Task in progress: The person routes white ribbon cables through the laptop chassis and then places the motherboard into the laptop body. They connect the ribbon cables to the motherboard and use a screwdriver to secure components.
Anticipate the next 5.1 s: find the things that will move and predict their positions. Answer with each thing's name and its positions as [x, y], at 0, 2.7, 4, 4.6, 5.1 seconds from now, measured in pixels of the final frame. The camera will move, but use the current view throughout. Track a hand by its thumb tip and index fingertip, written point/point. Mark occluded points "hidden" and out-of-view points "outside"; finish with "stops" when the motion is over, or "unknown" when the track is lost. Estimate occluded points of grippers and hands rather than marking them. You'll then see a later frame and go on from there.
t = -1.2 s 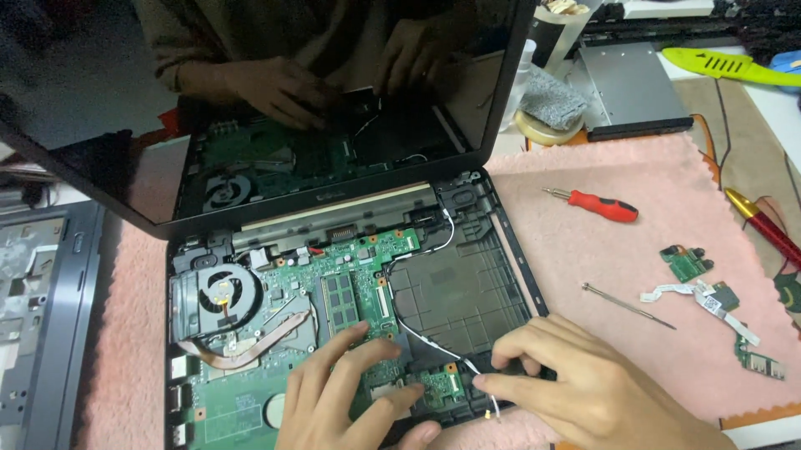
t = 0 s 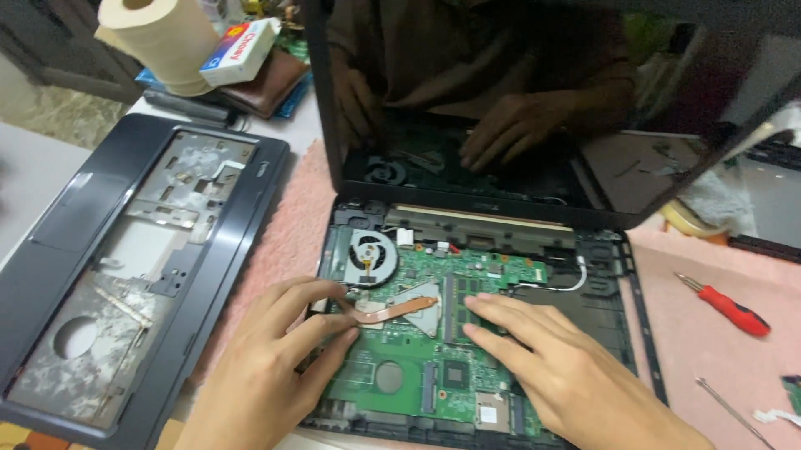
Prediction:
green laptop motherboard with fan: [428, 331] [393, 338] stops
left hand: [354, 333]/[352, 326] [295, 159]/[298, 179] unknown
right hand: [524, 353]/[469, 330] [671, 373]/[644, 343] [603, 163]/[592, 168] [609, 152]/[615, 167] [570, 221]/[564, 234]

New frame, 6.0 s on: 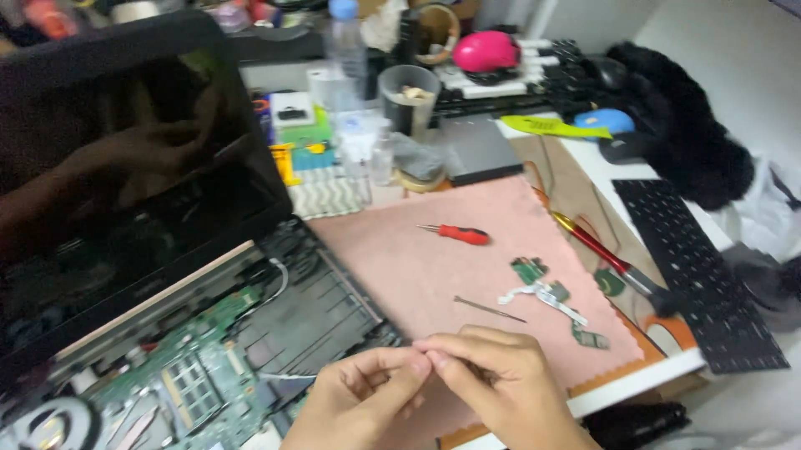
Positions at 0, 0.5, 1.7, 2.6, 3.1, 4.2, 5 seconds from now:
red-handled screwdriver: [459, 234] [459, 234] [221, 245] [216, 267] [222, 275] [215, 263] [214, 265]
tiny screw: [422, 351] hidden [205, 293] hidden hidden hidden hidden
left hand: [423, 362]/[435, 371] [386, 390]/[390, 380] [209, 300]/[221, 297] [227, 298]/[236, 293] [212, 315]/[230, 325] [211, 310]/[224, 304] [210, 307]/[214, 305]
right hand: [436, 357]/[419, 350] [496, 312]/[482, 287] [187, 257]/[158, 213] [181, 270]/[152, 254] [196, 279]/[169, 265] [176, 269]/[169, 245] [186, 250]/[171, 243]

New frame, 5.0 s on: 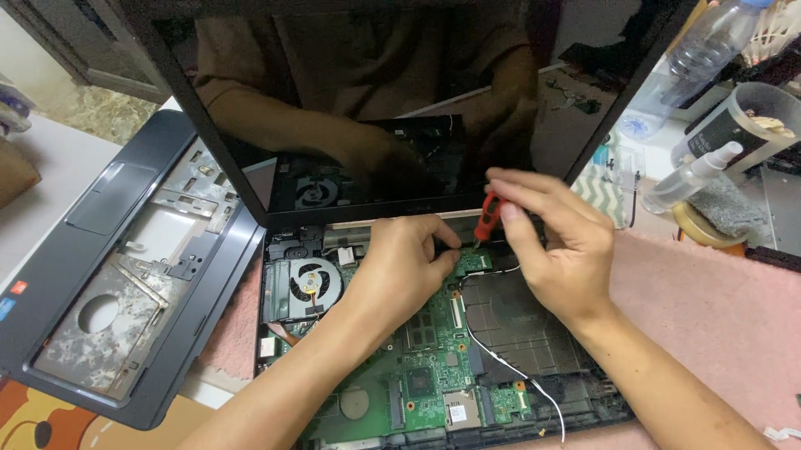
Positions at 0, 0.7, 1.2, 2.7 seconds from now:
left hand: [457, 252]/[460, 252] [460, 274]/[487, 267] [462, 230]/[455, 267] [468, 237]/[457, 243]
right hand: [506, 201]/[494, 187] [499, 206]/[496, 194] [502, 206]/[494, 189] [487, 213]/[498, 192]

